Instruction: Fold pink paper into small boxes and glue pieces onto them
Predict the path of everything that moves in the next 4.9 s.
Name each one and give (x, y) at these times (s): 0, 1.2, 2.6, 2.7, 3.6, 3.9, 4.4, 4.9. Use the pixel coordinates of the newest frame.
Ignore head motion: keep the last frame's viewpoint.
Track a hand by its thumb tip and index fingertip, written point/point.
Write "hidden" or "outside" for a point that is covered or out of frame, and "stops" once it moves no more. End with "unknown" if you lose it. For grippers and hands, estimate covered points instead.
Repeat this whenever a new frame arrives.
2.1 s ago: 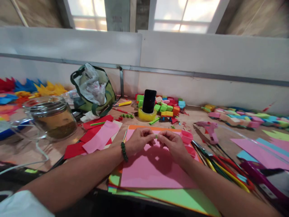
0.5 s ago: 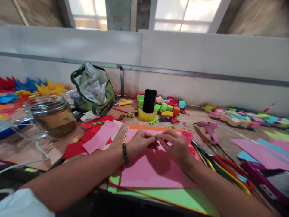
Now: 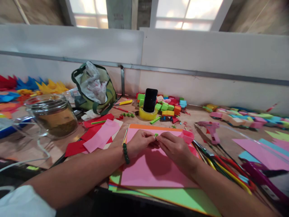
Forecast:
small green folded paper piece: (156, 136) (160, 139) (158, 136) (157, 135) (158, 135) (157, 134) (157, 129) (159, 136)
right hand: (160, 141)/(155, 144) (161, 138)/(160, 141) (164, 136)/(164, 141) (161, 140)/(158, 143) (161, 140)/(157, 141) (160, 142)/(155, 144) (161, 140)/(155, 138) (160, 138)/(161, 138)

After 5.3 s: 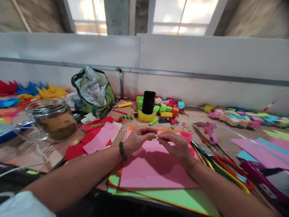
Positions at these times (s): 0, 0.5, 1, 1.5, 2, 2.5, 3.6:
small green folded paper piece: (155, 137) (155, 134) (155, 135) (155, 136) (155, 138) (156, 139) (157, 150)
left hand: (158, 134)/(158, 131) (158, 136)/(157, 128) (153, 137)/(153, 135) (152, 139)/(157, 136) (156, 141)/(159, 137) (155, 141)/(157, 137) (155, 151)/(162, 132)
right hand: (160, 139)/(158, 139) (161, 141)/(160, 140) (160, 139)/(159, 135) (158, 139)/(156, 138) (160, 139)/(158, 139) (162, 139)/(160, 142) (157, 144)/(159, 150)

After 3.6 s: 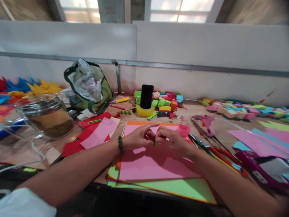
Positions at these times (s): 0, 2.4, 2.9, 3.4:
small green folded paper piece: (156, 143) (167, 137) stops
left hand: (154, 145)/(161, 125) (154, 140)/(162, 139) (158, 144)/(164, 142) (159, 145)/(164, 144)

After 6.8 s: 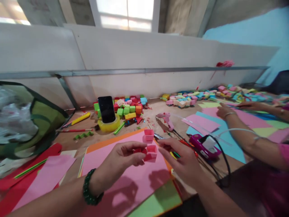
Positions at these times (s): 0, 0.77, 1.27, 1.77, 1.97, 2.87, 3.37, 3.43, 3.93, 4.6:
red zigzag paper strip: (143, 151) (129, 135) (127, 130) (126, 130) (126, 131) stops
pink hot glue gun: (165, 118) (173, 112) (179, 106) (163, 135) (157, 138) (158, 141) (157, 141) (156, 140) (158, 139) (173, 129)
left hand: (147, 155)/(148, 146) (129, 137)/(126, 136) (127, 134)/(127, 129) (126, 132)/(124, 132) (126, 133)/(123, 133) (126, 134)/(123, 134) stops

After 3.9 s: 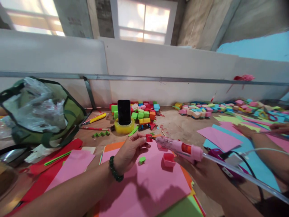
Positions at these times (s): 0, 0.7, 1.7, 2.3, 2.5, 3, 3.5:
red zigzag paper strip: (149, 138) (150, 137) (151, 130) (131, 133) (128, 146) (127, 154) (127, 157)
pink hot glue gun: (181, 148) (199, 141) hidden (187, 135) stops
small pink paper box: (163, 145) (163, 145) (163, 145) (144, 161) (143, 168) stops
left hand: (149, 139)/(144, 138) (150, 140)/(145, 140) (147, 134)/(147, 129) (131, 137)/(128, 128) (126, 148)/(122, 138) (122, 155)/(124, 148) (121, 159)/(124, 151)
right hand: (176, 157)/(170, 159) (187, 150)/(181, 147) unknown

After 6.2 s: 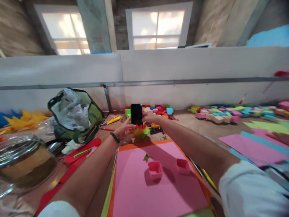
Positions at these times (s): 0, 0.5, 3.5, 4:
red zigzag paper strip: (140, 127) (161, 201) (146, 186) (147, 162)
orange paper sheet: (144, 144) (144, 144) (175, 203) (163, 206)
thin wooden stick: hidden hidden (184, 177) (201, 196)
left hand: (136, 127)/(133, 116) (151, 191)/(158, 150) (141, 183)/(151, 164) (143, 163)/(143, 155)
right hand: (141, 120)/(141, 119) (202, 167)/(204, 172) (187, 182)/(178, 172) (200, 191)/(191, 182)

